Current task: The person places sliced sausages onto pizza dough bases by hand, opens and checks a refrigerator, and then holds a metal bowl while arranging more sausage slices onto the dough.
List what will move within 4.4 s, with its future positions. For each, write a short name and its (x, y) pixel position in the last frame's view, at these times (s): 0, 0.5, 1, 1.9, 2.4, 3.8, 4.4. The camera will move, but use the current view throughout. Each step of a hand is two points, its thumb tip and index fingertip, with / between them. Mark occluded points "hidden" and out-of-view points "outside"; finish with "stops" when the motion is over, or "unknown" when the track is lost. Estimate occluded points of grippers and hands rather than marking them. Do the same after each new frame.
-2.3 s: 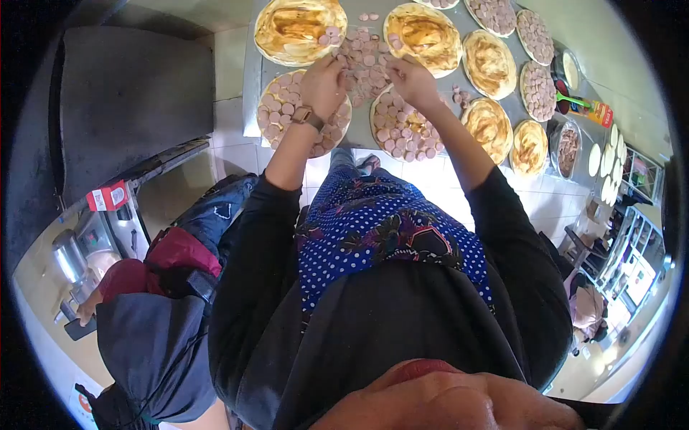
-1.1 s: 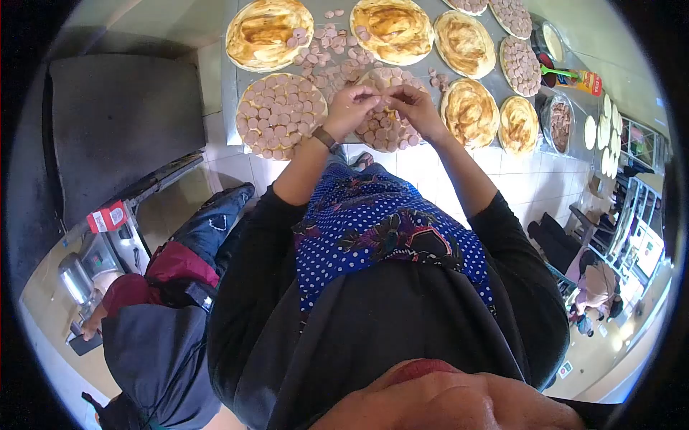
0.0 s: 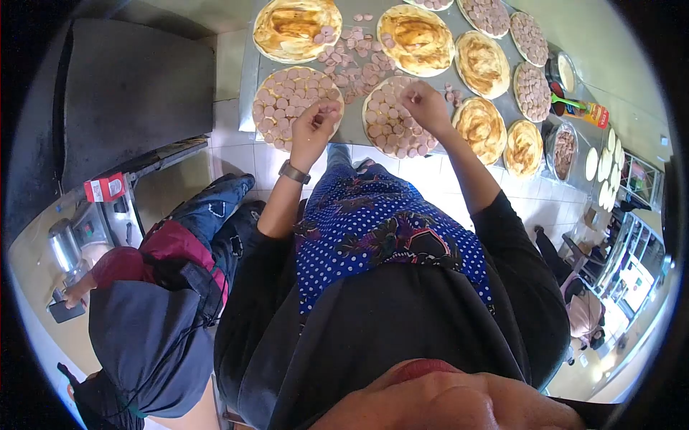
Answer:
handful of pink sausage slices: (322, 113) (294, 121) (303, 122) hidden hidden hidden hidden
left hand: (336, 115)/(338, 108) (300, 125)/(299, 117) (309, 126)/(308, 119) (331, 148)/(334, 143) (214, 174)/(213, 170) unknown
right hand: (403, 99)/(405, 94) (354, 42)/(350, 36) (352, 55)/(347, 43) (457, 119)/(453, 109) (427, 97)/(420, 86) (262, 74)/(249, 65) (267, 107)/(250, 102)

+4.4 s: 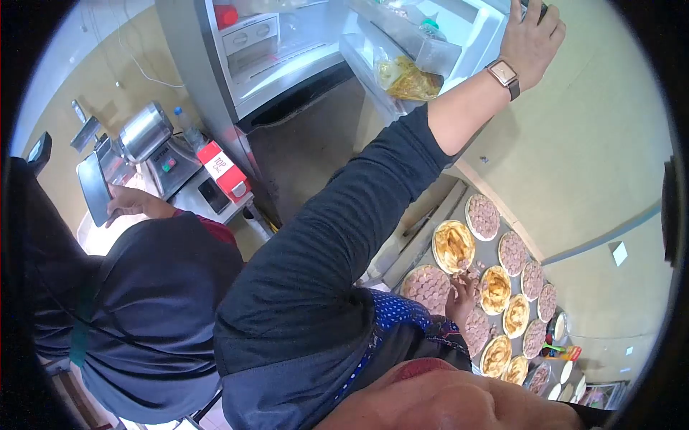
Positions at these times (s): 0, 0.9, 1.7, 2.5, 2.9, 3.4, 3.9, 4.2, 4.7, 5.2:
dark grey upper refrigerator door: (433, 48) (438, 48) (451, 72) (453, 96) (449, 102) (453, 102) (433, 62) (374, 87) (374, 87) hidden
left hand: (545, 41)/(560, 19) (487, 139)/(505, 116) (396, 110)/(402, 103) (285, 42)/(273, 36) (296, 37)/(288, 29) (287, 39)/(280, 30) (300, 35)/(297, 32) (392, 150)/(390, 135) (444, 291)/(451, 276) (464, 311)/(474, 300)
right hand: (456, 289)/(454, 281) (451, 153)/(476, 135) (454, 131)/(492, 130) (468, 152)/(496, 151) (471, 162)/(493, 161) (472, 159)/(489, 155) (430, 150)/(472, 134) (423, 243)/(450, 215) (431, 353)/(444, 342) (425, 371)/(434, 365)

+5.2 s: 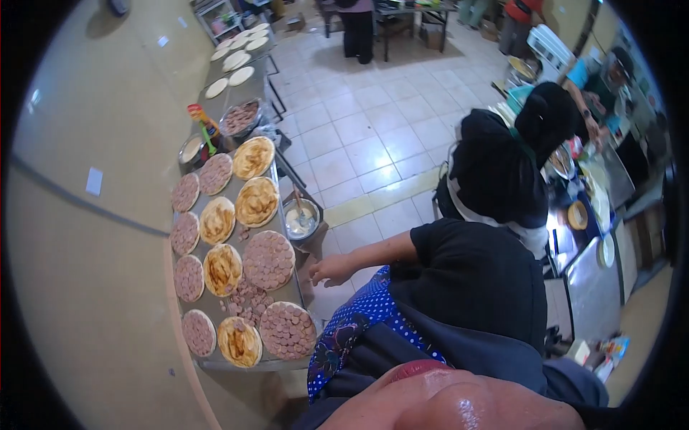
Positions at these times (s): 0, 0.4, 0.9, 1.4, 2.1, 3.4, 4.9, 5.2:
left hand: (263, 327)/(247, 323) (197, 318)/(181, 315) (283, 193)/(283, 163) (511, 38)/outside (460, 11)/outside outside (421, 122)/(422, 127) (462, 61)/(463, 66)
right hand: (329, 287)/(317, 286) (357, 271)/(347, 267) (420, 259)/(413, 253) (437, 229)/(433, 222) (436, 203)/(434, 199) (450, 223)/(452, 222) (473, 245)/(476, 245) (432, 232)/(434, 235)

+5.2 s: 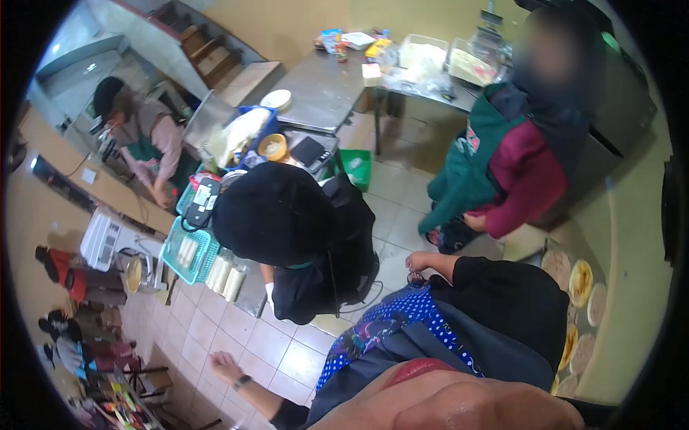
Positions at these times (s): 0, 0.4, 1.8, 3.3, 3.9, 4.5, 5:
left hand: (209, 358)/(213, 353) (159, 326)/(158, 319) (156, 410)/(149, 404) (294, 406)/(291, 400) (308, 412)/(303, 405) (314, 410)/(310, 404) (287, 409)/(284, 403)
right hand: (411, 273)/(408, 270) (439, 301)/(438, 298) (377, 348)/(377, 344) (566, 284)/(562, 280) (577, 285)/(573, 277) (546, 286)/(542, 282) (427, 358)/(425, 345)

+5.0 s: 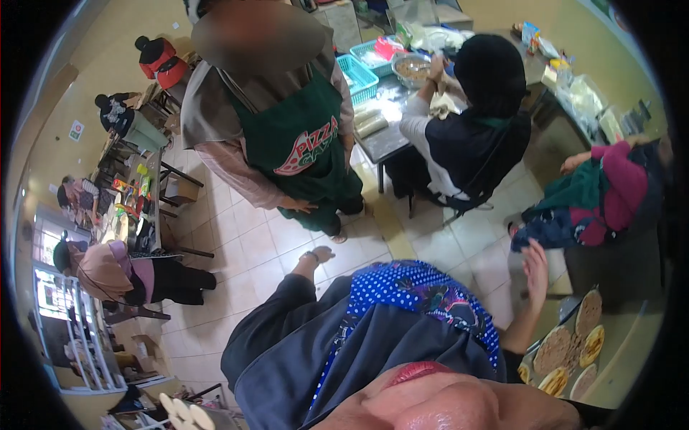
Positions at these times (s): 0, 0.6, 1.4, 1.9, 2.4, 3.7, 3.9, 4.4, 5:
left hand: (335, 257)/(333, 251) (314, 241)/(311, 238) (358, 241)/(354, 237) (301, 268)/(299, 272) (325, 278)/(322, 279) (329, 264)/(330, 258) (350, 279)/(354, 269) (370, 304)/(370, 296) (369, 299)/(367, 291)
right hand: (532, 249)/(533, 240) (350, 210)/(339, 186) (530, 281)/(528, 281) unknown

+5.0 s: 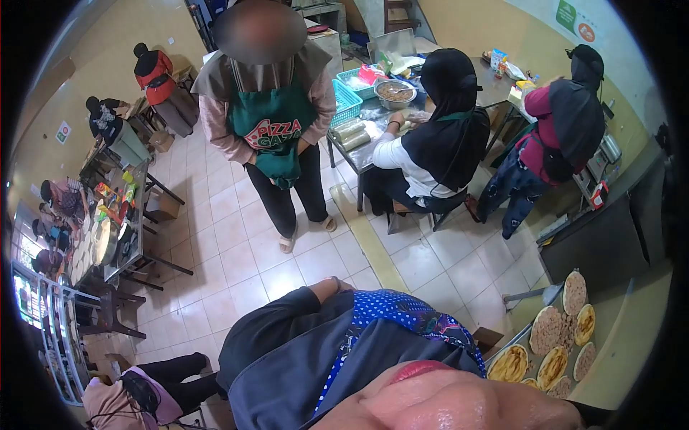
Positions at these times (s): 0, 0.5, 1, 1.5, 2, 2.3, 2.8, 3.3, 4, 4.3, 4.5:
left hand: (354, 295)/(351, 289) (351, 292)/(349, 287) (388, 290)/(395, 284) (388, 288)/(393, 283) (344, 263)/(339, 263) (309, 284)/(304, 284) (385, 233)/(383, 232) (478, 235)/(477, 235) (540, 216)/(537, 216) (558, 230)/(556, 229) (565, 243)/(563, 244)
right hand: (425, 313)/(428, 307) (420, 294)/(422, 289) (381, 281)/(377, 271) (379, 278)/(379, 277) (436, 317)/(442, 313) (430, 323)/(429, 327) (446, 306)/(448, 305) (565, 312)/(566, 312) (570, 315)/(570, 319) (574, 321)/(573, 323) (577, 323)/(575, 325)

